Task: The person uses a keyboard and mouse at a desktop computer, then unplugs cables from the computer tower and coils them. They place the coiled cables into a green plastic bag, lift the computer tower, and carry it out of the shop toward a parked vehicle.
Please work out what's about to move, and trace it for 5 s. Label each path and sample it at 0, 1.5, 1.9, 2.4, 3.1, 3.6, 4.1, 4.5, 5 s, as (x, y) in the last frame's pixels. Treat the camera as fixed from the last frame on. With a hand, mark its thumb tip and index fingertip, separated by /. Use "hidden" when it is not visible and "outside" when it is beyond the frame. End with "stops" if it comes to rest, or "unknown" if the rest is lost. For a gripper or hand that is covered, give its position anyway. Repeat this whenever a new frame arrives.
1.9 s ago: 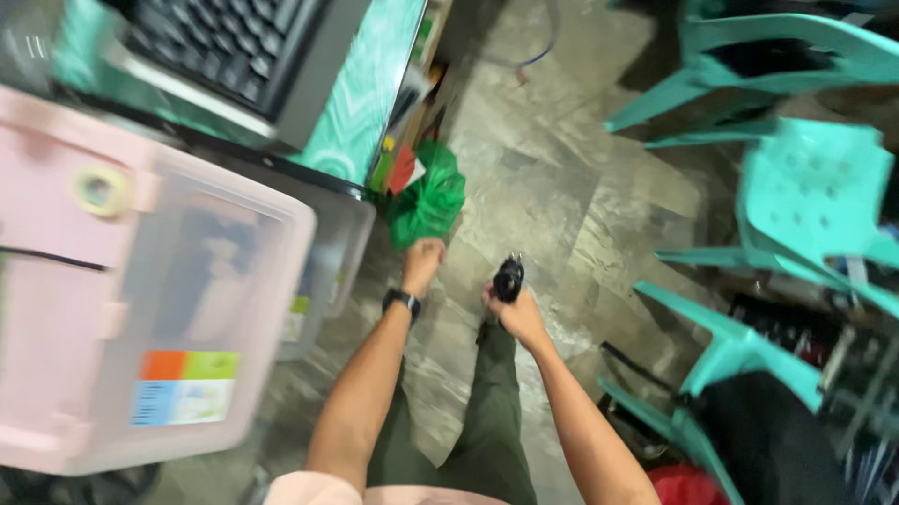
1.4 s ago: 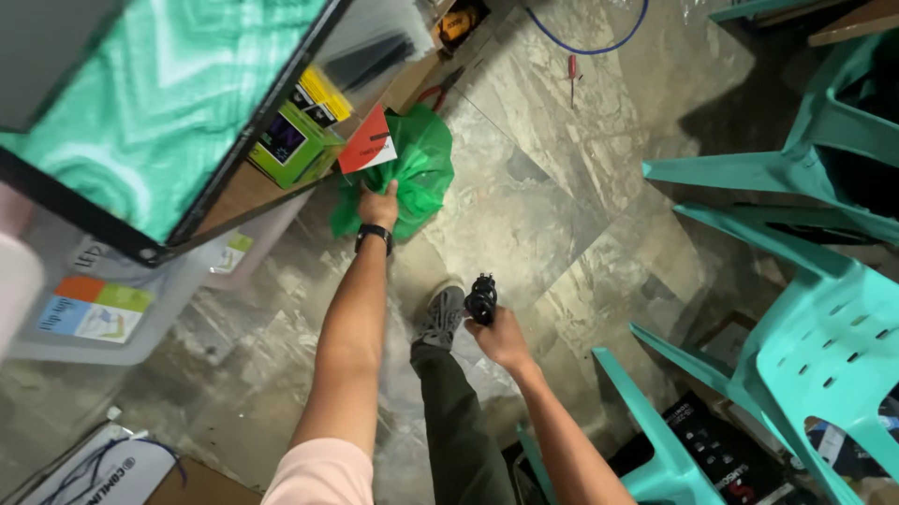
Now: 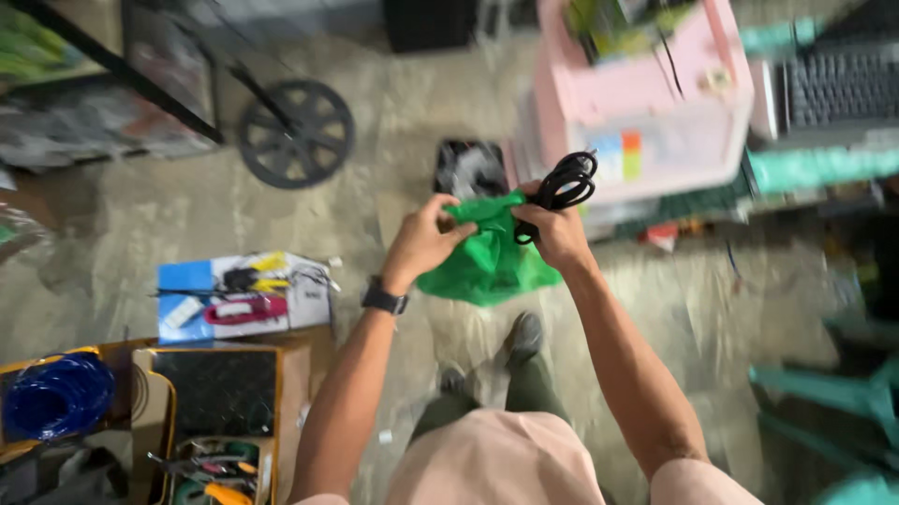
green plastic bag: (487, 255) outside outside outside outside outside outside outside outside
coiled black cable: (559, 192) outside outside outside hidden hidden hidden hidden hidden
left hand: (465, 228)/(454, 208) outside outside outside outside outside outside outside outside
right hand: (518, 209)/(522, 190) outside outside outside outside outside outside outside outside

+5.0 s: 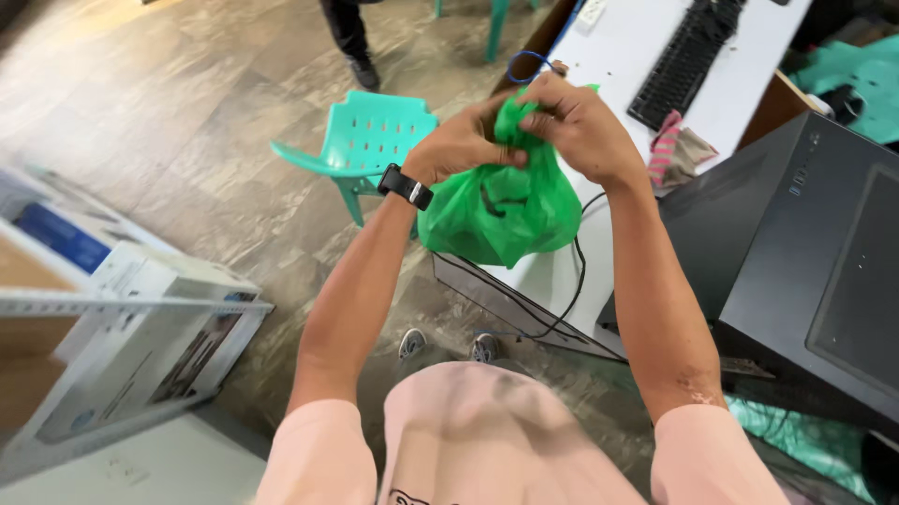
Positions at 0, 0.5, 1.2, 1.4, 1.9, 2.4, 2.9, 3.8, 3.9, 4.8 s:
green plastic bag: (501, 203) (494, 217) (481, 205) (481, 208) (492, 212) (491, 208) (488, 208) (482, 211) (480, 212) (480, 182)
left hand: (524, 158)/(532, 82) (522, 187)/(529, 172) (504, 154)/(510, 150) (502, 143)/(505, 146) (444, 150)/(433, 159) (497, 133)/(483, 141) (487, 138)/(480, 130) (464, 146)/(474, 132) (467, 147)/(473, 128) (491, 102)/(496, 91)
right hand: (518, 122)/(511, 113) (561, 127)/(554, 118) (507, 170)/(518, 154) (505, 176)/(509, 158) (574, 212)/(574, 216) (522, 163)/(522, 166) (531, 138)/(527, 145) (484, 157)/(483, 130) (487, 151)/(485, 137) (505, 111)/(520, 112)

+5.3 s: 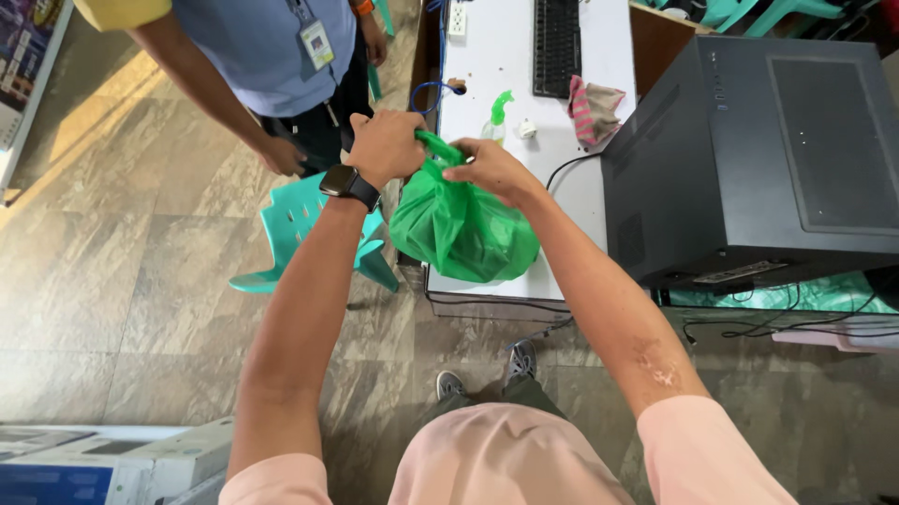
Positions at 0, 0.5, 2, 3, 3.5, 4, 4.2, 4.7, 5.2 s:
black computer tower: (751, 166) (751, 166) (807, 157) (776, 150) (743, 157) (734, 166) (733, 164) (738, 166) (757, 164)
left hand: (413, 149)/(420, 140) (422, 169)/(419, 135) (725, 201)/(722, 159) (668, 193)/(656, 163) (586, 206)/(567, 198) (523, 204)/(503, 190) (522, 202)/(504, 183) (505, 206)/(488, 187) (558, 218)/(505, 205)
right hand: (446, 178)/(441, 162) (442, 196)/(459, 141) (767, 121)/(763, 104) (736, 41)/(741, 23) (715, 38)/(725, 18) (762, 62)/(735, 63) (754, 61)/(732, 77) (775, 70)/(735, 80) (776, 86)/(731, 94)

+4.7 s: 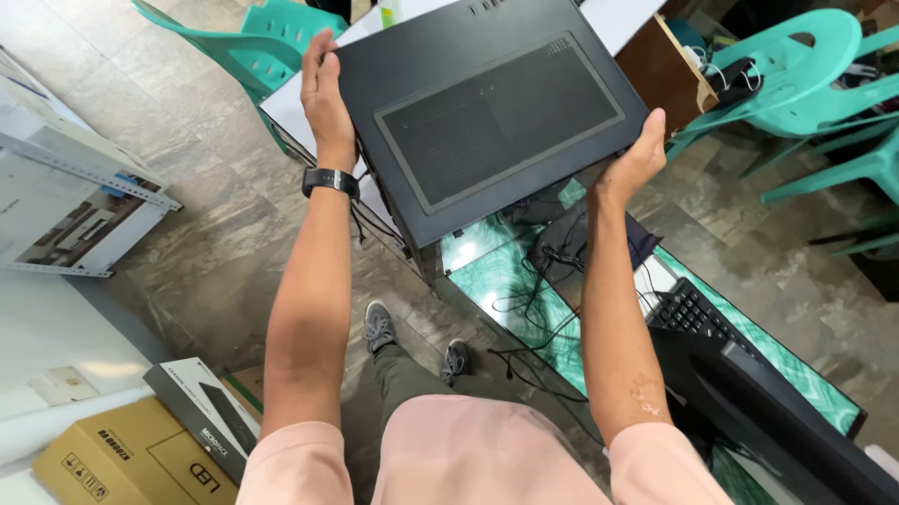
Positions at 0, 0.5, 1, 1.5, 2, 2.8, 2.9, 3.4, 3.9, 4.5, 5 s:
black computer tower: (489, 123) (493, 125) (492, 128) (492, 121) (494, 122) (490, 117) (488, 110) (479, 97) stops
left hand: (330, 61)/(332, 39) (352, 94)/(314, 48) (350, 93)/(334, 56) (349, 90)/(328, 51) (347, 90)/(335, 50) (342, 83)/(341, 59) (338, 74)/(338, 51) (324, 47)/(323, 24) (318, 38)/(319, 16) stops
right hand: (665, 117)/(632, 111) (662, 140)/(630, 130) (668, 141)/(630, 124) (666, 136)/(625, 123) (665, 138)/(625, 121) (664, 130)/(625, 115) (665, 114)/(629, 102) (655, 59)/(633, 57) (654, 41)/(630, 38) (656, 41)/(633, 41) (656, 46)/(626, 53)

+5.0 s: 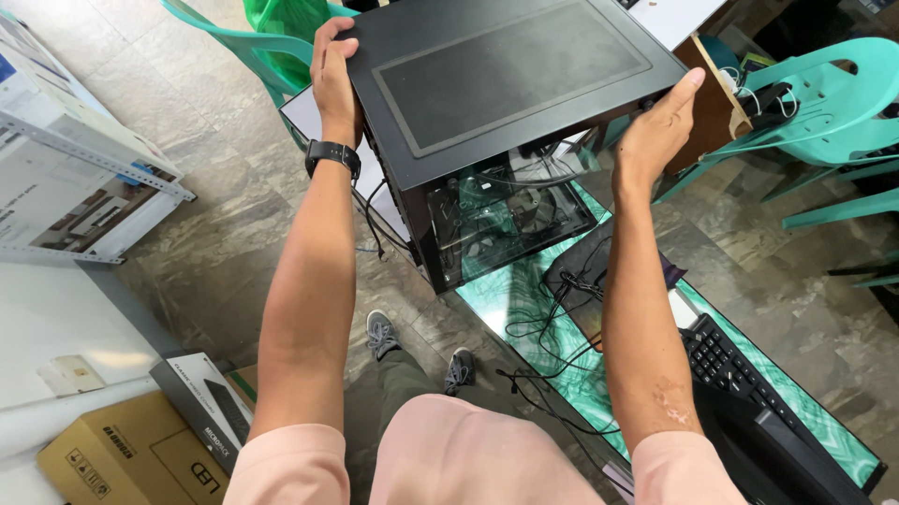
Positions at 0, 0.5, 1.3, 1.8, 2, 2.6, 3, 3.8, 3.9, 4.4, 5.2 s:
black computer tower: (506, 112) (505, 113) (505, 108) (521, 125) (523, 140) (522, 143) (519, 144) (521, 142) (521, 142) (520, 143) (524, 152)
left hand: (346, 47)/(349, 25) (346, 48)/(349, 27) (348, 48)/(353, 27) (370, 80)/(372, 58) (376, 94)/(376, 68) (381, 97)/(379, 70) (380, 97)/(378, 67) (381, 97)/(378, 64) (382, 96)/(373, 58) (381, 93)/(374, 64) (384, 98)/(381, 75)
right hand: (698, 78)/(663, 79) (696, 78)/(664, 76) (609, 130)/(677, 81) (676, 126)/(670, 119) (673, 153)/(668, 141) (668, 156)/(671, 141) (665, 155)/(673, 134) (667, 155)/(674, 136) (668, 155)/(675, 136) (667, 152)/(676, 140) (673, 166)/(671, 157)

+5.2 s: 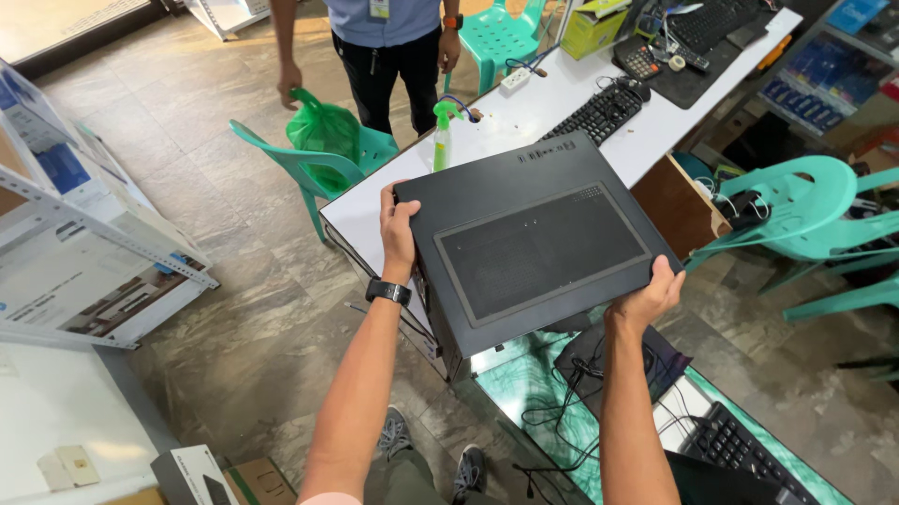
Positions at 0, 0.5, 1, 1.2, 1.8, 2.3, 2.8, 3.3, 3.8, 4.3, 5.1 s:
left hand: (411, 203)/(409, 185) (410, 203)/(408, 184) (408, 199)/(406, 182) (407, 199)/(406, 181) (406, 200)/(405, 181) (408, 199)/(403, 177) (407, 198)/(402, 172) (427, 197)/(433, 178) (455, 215)/(436, 190) (442, 204)/(435, 191) (418, 219)/(434, 174)
right hand: (666, 261)/(664, 254) (663, 260)/(661, 255) (663, 257)/(664, 245) (663, 256)/(666, 245) (663, 254)/(665, 245) (658, 253)/(663, 242) (648, 235)/(659, 227) (571, 197)/(578, 177) (557, 185)/(566, 170) (553, 184)/(566, 182) (552, 180)/(575, 173)

